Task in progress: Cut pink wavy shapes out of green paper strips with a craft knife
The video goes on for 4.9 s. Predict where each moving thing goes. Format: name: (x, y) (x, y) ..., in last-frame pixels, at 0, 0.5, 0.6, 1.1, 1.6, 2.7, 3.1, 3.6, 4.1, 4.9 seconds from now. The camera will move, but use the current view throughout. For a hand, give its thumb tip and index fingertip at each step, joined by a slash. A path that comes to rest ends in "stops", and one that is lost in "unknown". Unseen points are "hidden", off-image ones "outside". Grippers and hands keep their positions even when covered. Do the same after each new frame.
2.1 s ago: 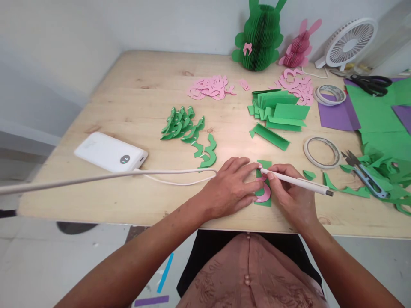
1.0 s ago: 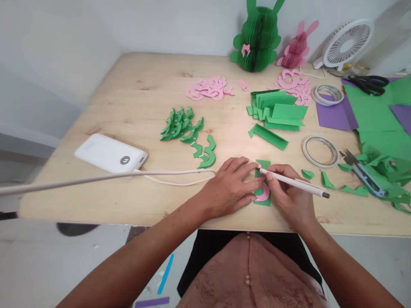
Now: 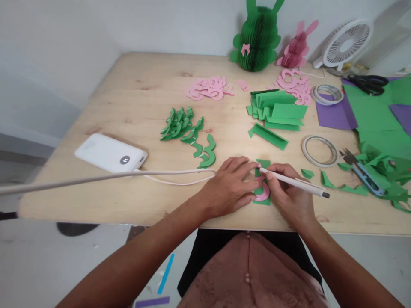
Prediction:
white pen with dark end: (294, 182) (296, 183) (294, 183) (296, 183) (295, 184) (304, 183) (299, 180) stops

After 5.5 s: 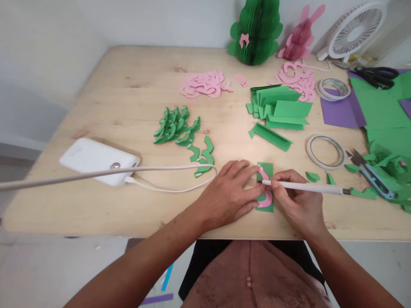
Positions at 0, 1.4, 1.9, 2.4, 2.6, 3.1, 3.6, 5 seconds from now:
white pen with dark end: (305, 187) (312, 188) (312, 190) (310, 190) (309, 190) (307, 189) (304, 189) (317, 198)
right hand: (274, 181)/(272, 185) (280, 180)/(279, 186) (280, 182)/(279, 187) (279, 181)/(277, 185) (278, 180)/(277, 184) (276, 179)/(275, 182) (274, 178)/(273, 181) (283, 186)/(280, 188)

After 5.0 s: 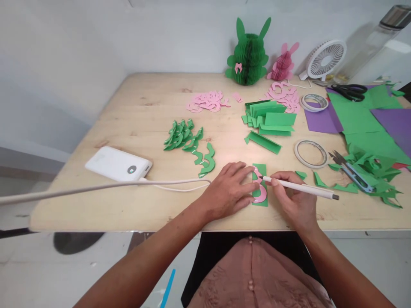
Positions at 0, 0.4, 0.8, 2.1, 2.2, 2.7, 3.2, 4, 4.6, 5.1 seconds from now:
white pen with dark end: (300, 187) (301, 214) (284, 220) (307, 213) (307, 207) (293, 198) (293, 199) (290, 200) stops
right hand: (273, 180)/(271, 183) (276, 198)/(270, 189) (270, 201)/(264, 191) (277, 197)/(270, 191) (275, 195)/(270, 191) (266, 191)/(265, 190) stops

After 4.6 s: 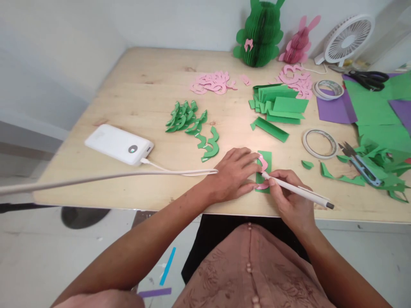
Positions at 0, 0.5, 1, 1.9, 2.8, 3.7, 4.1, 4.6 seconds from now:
white pen with dark end: (297, 190) (296, 190) (296, 191) (299, 192) (300, 194) (303, 197) stops
right hand: (269, 180)/(268, 178) (269, 180)/(267, 178) (270, 180)/(269, 179) (272, 181)/(271, 181) (272, 182)/(272, 181) (275, 184)/(275, 184) stops

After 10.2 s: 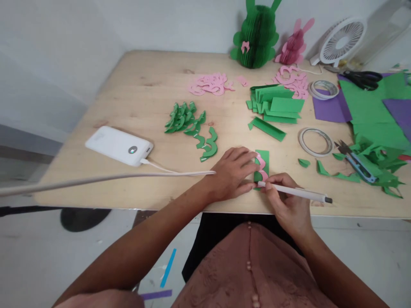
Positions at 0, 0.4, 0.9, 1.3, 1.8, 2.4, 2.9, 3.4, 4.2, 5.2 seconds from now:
white pen with dark end: (295, 192) (296, 193) (295, 192) (295, 193) (297, 194) (300, 194) (302, 193) (302, 194) (298, 200) (294, 205)
right hand: (267, 184)/(266, 186) (267, 183)/(266, 185) (267, 183)/(266, 186) (267, 183)/(266, 186) (269, 184)/(268, 187) (272, 184)/(271, 187) (275, 184)/(274, 187) (274, 185)/(274, 188) (272, 185)/(270, 189) (275, 186)/(270, 175)

